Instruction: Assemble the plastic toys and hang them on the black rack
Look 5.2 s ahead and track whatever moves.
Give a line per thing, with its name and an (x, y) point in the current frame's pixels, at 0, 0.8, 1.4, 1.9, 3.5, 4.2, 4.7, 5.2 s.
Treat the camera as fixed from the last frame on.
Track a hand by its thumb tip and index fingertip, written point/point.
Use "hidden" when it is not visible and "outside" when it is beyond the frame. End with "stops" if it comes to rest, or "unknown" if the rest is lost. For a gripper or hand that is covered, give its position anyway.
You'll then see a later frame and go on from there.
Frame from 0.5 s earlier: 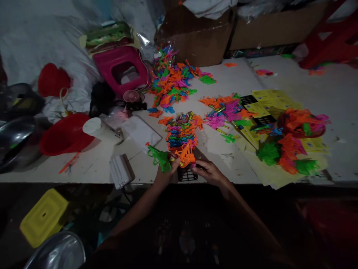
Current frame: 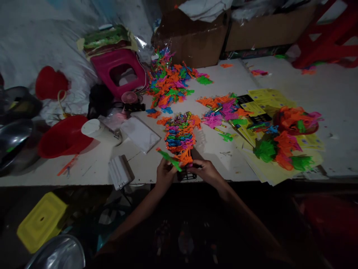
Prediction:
green plastic toy: (170, 160) (174, 153) (176, 151) (173, 151) (173, 154) (175, 154) stops
orange plastic toy: (186, 157) (194, 152) (191, 149) (188, 152) (192, 152) (193, 149) (194, 147) (194, 147)
pink plastic toy: hidden hidden hidden hidden hidden (178, 157) (170, 165) (184, 172)
pink plastic toy: hidden hidden hidden hidden hidden (212, 113) (213, 118) (213, 147)
left hand: (180, 163)/(174, 161) (178, 155)/(175, 156) (178, 155)/(175, 156) (178, 154)/(175, 154) (177, 158)/(172, 154) (183, 165)/(184, 160) (171, 166)/(172, 165) (185, 170)/(187, 164)
right hand: (189, 166)/(188, 165) (192, 153)/(190, 152) (190, 153)/(189, 152) (189, 154)/(188, 151) (194, 155)/(193, 154) (191, 163)/(187, 159) (216, 125)/(218, 125) (205, 154)/(203, 152)

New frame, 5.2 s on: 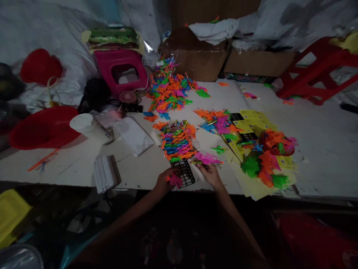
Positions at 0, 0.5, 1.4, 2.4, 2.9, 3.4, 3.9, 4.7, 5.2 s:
black plastic rack: (184, 172) (184, 172) (184, 172) (184, 172) (184, 172) (184, 172) (184, 172) (174, 180) (178, 176)
pink plastic toy: (175, 180) (162, 180) (160, 168) (165, 165) (160, 164) (164, 165) (168, 166) (168, 163) (168, 163)
pink plastic toy: (207, 158) (209, 181) (189, 168) (182, 165) (183, 166) (183, 167) (183, 167) (183, 163) (183, 163)
left hand: (176, 178)/(179, 172) (166, 181)/(168, 177) (166, 168)/(164, 167) (167, 168)/(163, 166) (167, 167)/(162, 165) (168, 168)/(164, 167) (166, 168)/(165, 170) (169, 183)/(167, 174) (173, 181)/(174, 175)
right hand: (198, 164)/(195, 162) (198, 176)/(192, 172) (186, 170)/(185, 169) (182, 169)/(181, 167) (182, 169)/(180, 167) (182, 169)/(180, 167) (180, 169)/(179, 166) (217, 135)/(217, 135) (221, 132)/(223, 128)

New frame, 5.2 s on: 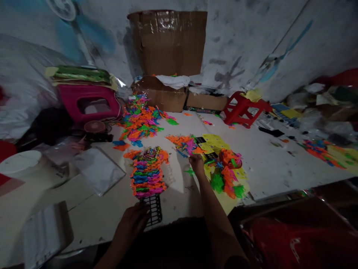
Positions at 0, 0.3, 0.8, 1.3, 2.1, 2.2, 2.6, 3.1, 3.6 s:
blue plastic toy: (183, 152) (179, 168) (181, 168) (141, 213) (134, 200) (137, 201) (144, 200) (138, 200) (143, 196)
pink plastic toy: (190, 148) (176, 176) (187, 181) (182, 181) (165, 194) (166, 195) (165, 194) (164, 196) (160, 192)
left hand: (147, 217)/(148, 209) (162, 219)/(164, 215) (179, 207)/(181, 197) (147, 209)/(148, 202) (140, 203)/(138, 203) (140, 203)/(139, 203) (141, 203)/(136, 200) (141, 203)/(139, 203) (144, 200)/(141, 201)
right hand: (189, 154)/(190, 151) (180, 183)/(175, 179) (188, 191)/(187, 192) (183, 193)/(189, 186) (162, 197)/(163, 194) (163, 197)/(163, 194) (163, 197)/(164, 194) (162, 197)/(164, 193) (159, 196)/(159, 194)

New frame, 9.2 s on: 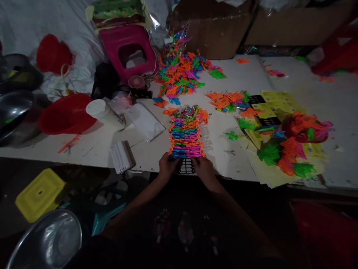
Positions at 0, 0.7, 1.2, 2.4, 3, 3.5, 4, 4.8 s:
black plastic rack: (186, 166) (186, 166) (187, 159) stops
pink plastic toy: (194, 155) (192, 156) (194, 147) stops
orange plastic toy: hidden hidden hidden (235, 130) (223, 151) (204, 115) (209, 125) (220, 143)
orange plastic toy: (204, 116) (204, 116) (204, 116) (204, 116) (204, 116) (202, 114) (210, 122) (227, 140)
left hand: (181, 158)/(177, 157) (179, 158)/(178, 160) (180, 154)/(179, 154) (178, 163)/(177, 162) (205, 164)/(206, 157) (186, 165)/(187, 170) (191, 164)/(196, 159) (217, 156)/(215, 151)
right hand: (194, 158)/(193, 156) (193, 158)/(192, 157) (202, 142)/(204, 144) (230, 131)/(227, 131) (221, 155)/(216, 150) (205, 116)/(208, 113) unknown

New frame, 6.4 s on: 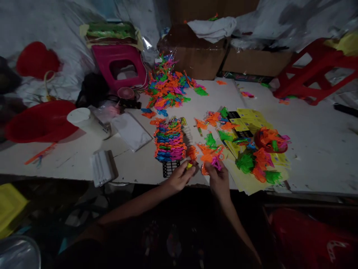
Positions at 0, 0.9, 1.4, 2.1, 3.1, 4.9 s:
orange plastic toy: (208, 155) (199, 157) (165, 164) (160, 164) stops
orange plastic toy: (213, 153) (203, 153) (196, 152) (210, 157) (177, 162) (175, 163)
right hand: (207, 162)/(206, 164) (194, 164)/(193, 163) (209, 153)/(205, 152) (198, 161)/(198, 160) (178, 164)/(177, 159) unknown

